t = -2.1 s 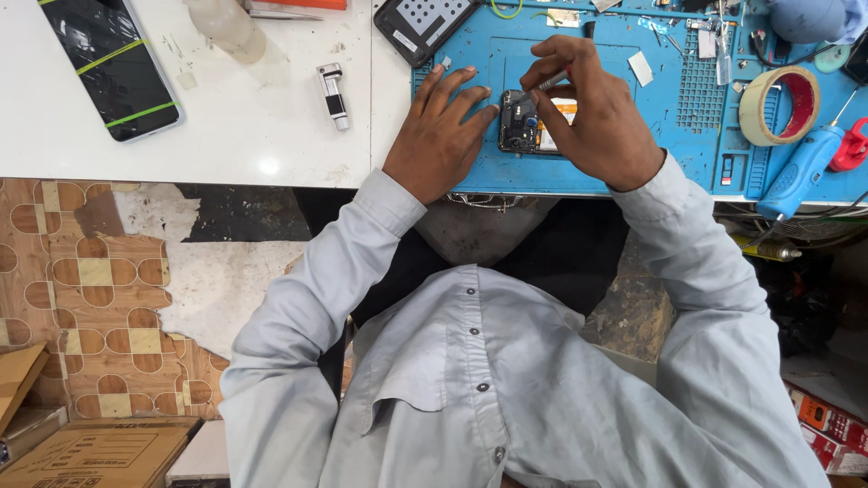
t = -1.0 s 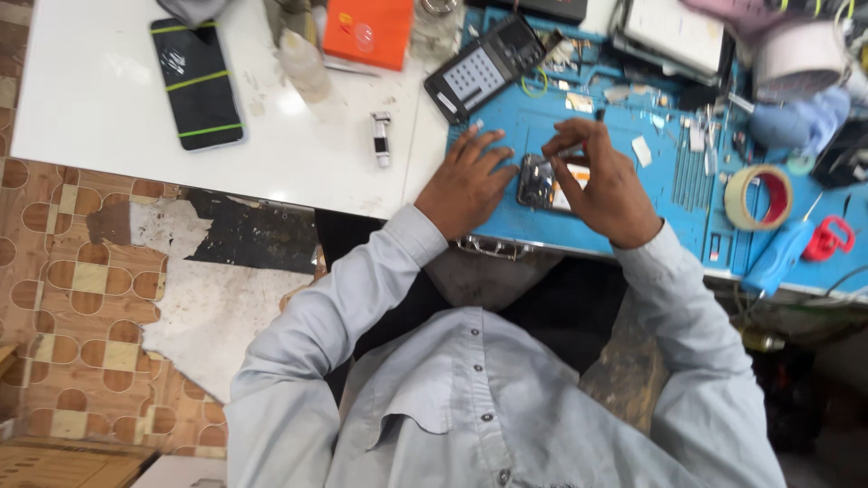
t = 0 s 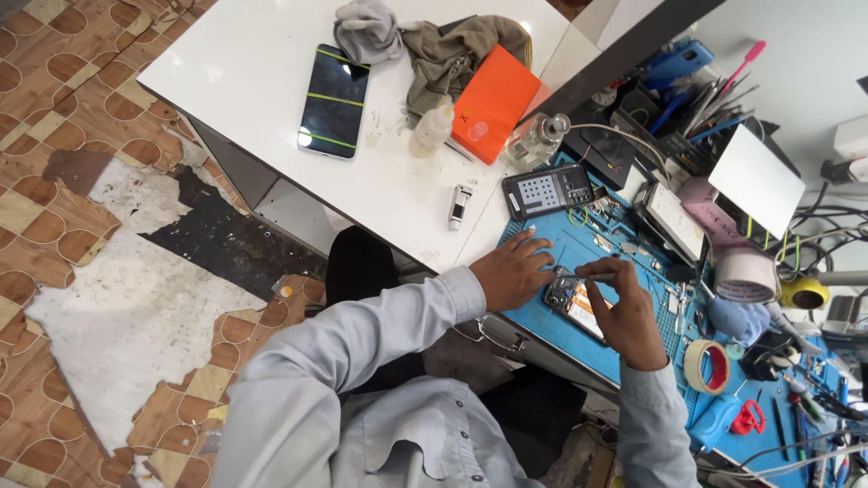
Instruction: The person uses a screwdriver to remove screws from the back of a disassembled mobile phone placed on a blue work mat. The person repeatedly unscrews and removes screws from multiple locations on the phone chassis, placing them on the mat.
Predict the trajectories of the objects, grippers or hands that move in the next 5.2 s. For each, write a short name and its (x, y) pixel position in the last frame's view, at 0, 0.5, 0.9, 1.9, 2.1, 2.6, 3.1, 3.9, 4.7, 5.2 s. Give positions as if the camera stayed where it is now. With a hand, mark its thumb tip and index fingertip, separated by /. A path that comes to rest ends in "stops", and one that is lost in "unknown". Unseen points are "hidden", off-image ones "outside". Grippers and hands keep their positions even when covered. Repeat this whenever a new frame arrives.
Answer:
precision screwdriver with red cap: (594, 277) (593, 274) (591, 273) (594, 289) (599, 291) (596, 291) (593, 291) (591, 288) (611, 289) (604, 313)
left hand: (538, 287)/(545, 279) (539, 284)/(546, 276) (538, 285)/(546, 277) (525, 291)/(539, 282) (526, 290)/(540, 282) (524, 290)/(538, 280) (523, 292)/(538, 282) (524, 292)/(537, 282) (525, 292)/(539, 282) (539, 328)/(552, 298)
right hand: (586, 278)/(601, 266) (587, 278)/(602, 267) (585, 277)/(597, 266) (583, 295)/(596, 282) (586, 293)/(605, 280) (583, 294)/(600, 279) (581, 296)/(595, 281) (576, 288)/(593, 281) (595, 287)/(620, 266) (593, 311)/(616, 291)

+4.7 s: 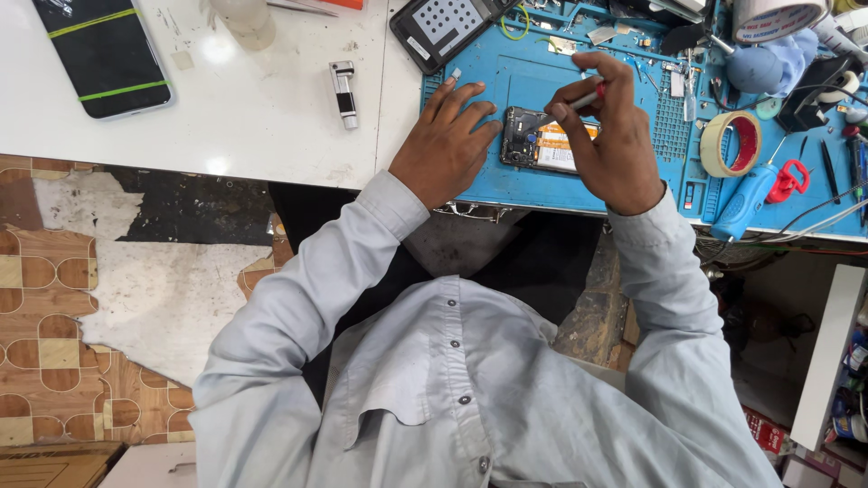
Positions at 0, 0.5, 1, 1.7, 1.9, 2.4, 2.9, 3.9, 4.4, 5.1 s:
precision screwdriver with red cap: (575, 104) (578, 136) (572, 149) (571, 155) (571, 157) (570, 161) (573, 160) (568, 162) (562, 164) (554, 166)
left hand: (482, 145)/(494, 126) (511, 182)/(517, 139) (508, 180)/(516, 138) (502, 175)/(516, 138) stops
right hand: (555, 109)/(578, 66) (566, 137)/(586, 101) (558, 157)/(577, 128) (552, 186)/(558, 169) (556, 171)/(570, 156) (559, 167)/(579, 149) (557, 175)/(576, 153) (569, 169)/(579, 145) (554, 182)/(571, 155) (550, 170)/(560, 153)

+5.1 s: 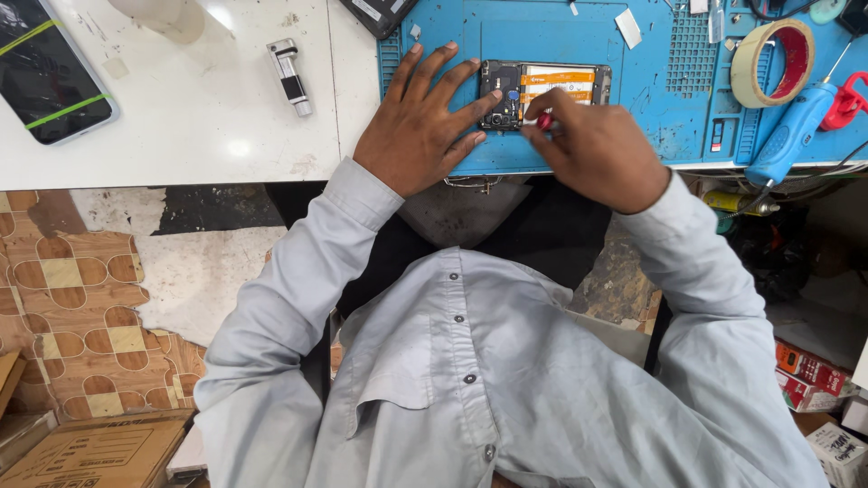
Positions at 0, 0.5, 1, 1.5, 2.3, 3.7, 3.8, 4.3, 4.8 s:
precision screwdriver with red cap: (540, 122) (521, 125) (519, 112) (507, 125) (515, 116) outside outside (550, 40) (547, 43)
left hand: (483, 139)/(496, 95) (485, 139)/(496, 93) (483, 138)/(491, 88) (483, 136)/(489, 85) (486, 134)/(491, 86) (429, 80)/(453, 41) (444, 95)/(480, 70) (465, 102)/(489, 88) (458, 102)/(488, 90)
right hand: (535, 127)/(545, 107) (519, 139)/(532, 117) (521, 127)/(521, 94) (514, 129)/(535, 119) (523, 123)/(539, 104) outside (596, 5)/outside (529, 45)/(558, 7) (526, 48)/(553, 9)

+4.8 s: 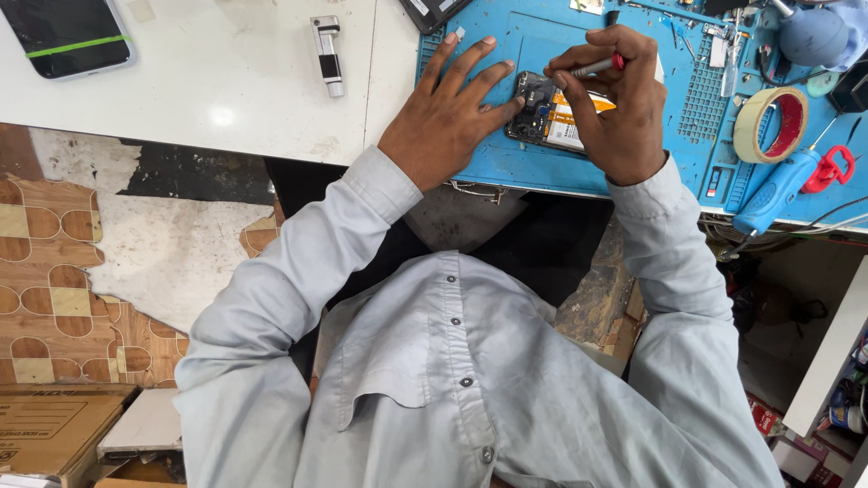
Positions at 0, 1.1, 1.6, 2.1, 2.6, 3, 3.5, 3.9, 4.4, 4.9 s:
precision screwdriver with red cap: (583, 72) (569, 93) (562, 97) (554, 101) (547, 109) (553, 104) (562, 98) (563, 98) (565, 100) (571, 100)
right hand: (560, 72)/(597, 41) (550, 105)/(574, 73) (541, 116)/(571, 83) (534, 112)/(560, 96) (531, 124)/(552, 99) (541, 113)/(570, 93) (539, 113)/(574, 88) (544, 111)/(576, 88) (552, 105)/(577, 82) (554, 107)/(576, 76)

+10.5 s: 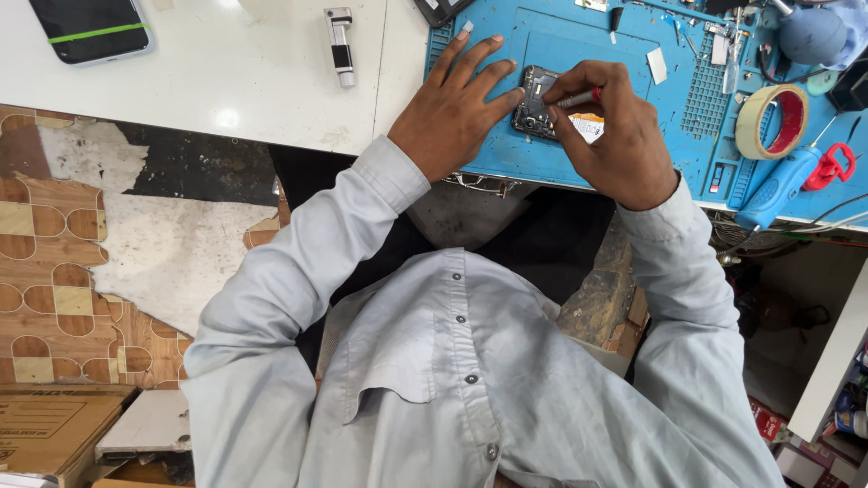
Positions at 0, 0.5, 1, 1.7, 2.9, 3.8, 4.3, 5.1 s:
precision screwdriver with red cap: (572, 100) (567, 109) hidden hidden (568, 106) (572, 107) (520, 129) (537, 97)
left hand: (486, 109)/(515, 93) (489, 107)/(518, 95) (486, 105)/(517, 94) (491, 96)/(525, 78) (484, 107)/(519, 93) (487, 111)/(517, 97) (492, 115)/(507, 94) (477, 74)/(495, 53)
right hand: (552, 110)/(576, 75) (546, 119)/(567, 87) (540, 126)/(563, 110) (539, 117)/(557, 97) (549, 130)/(567, 99) (559, 119)/(580, 91) (515, 134)/(531, 126) (521, 103)/(533, 92)

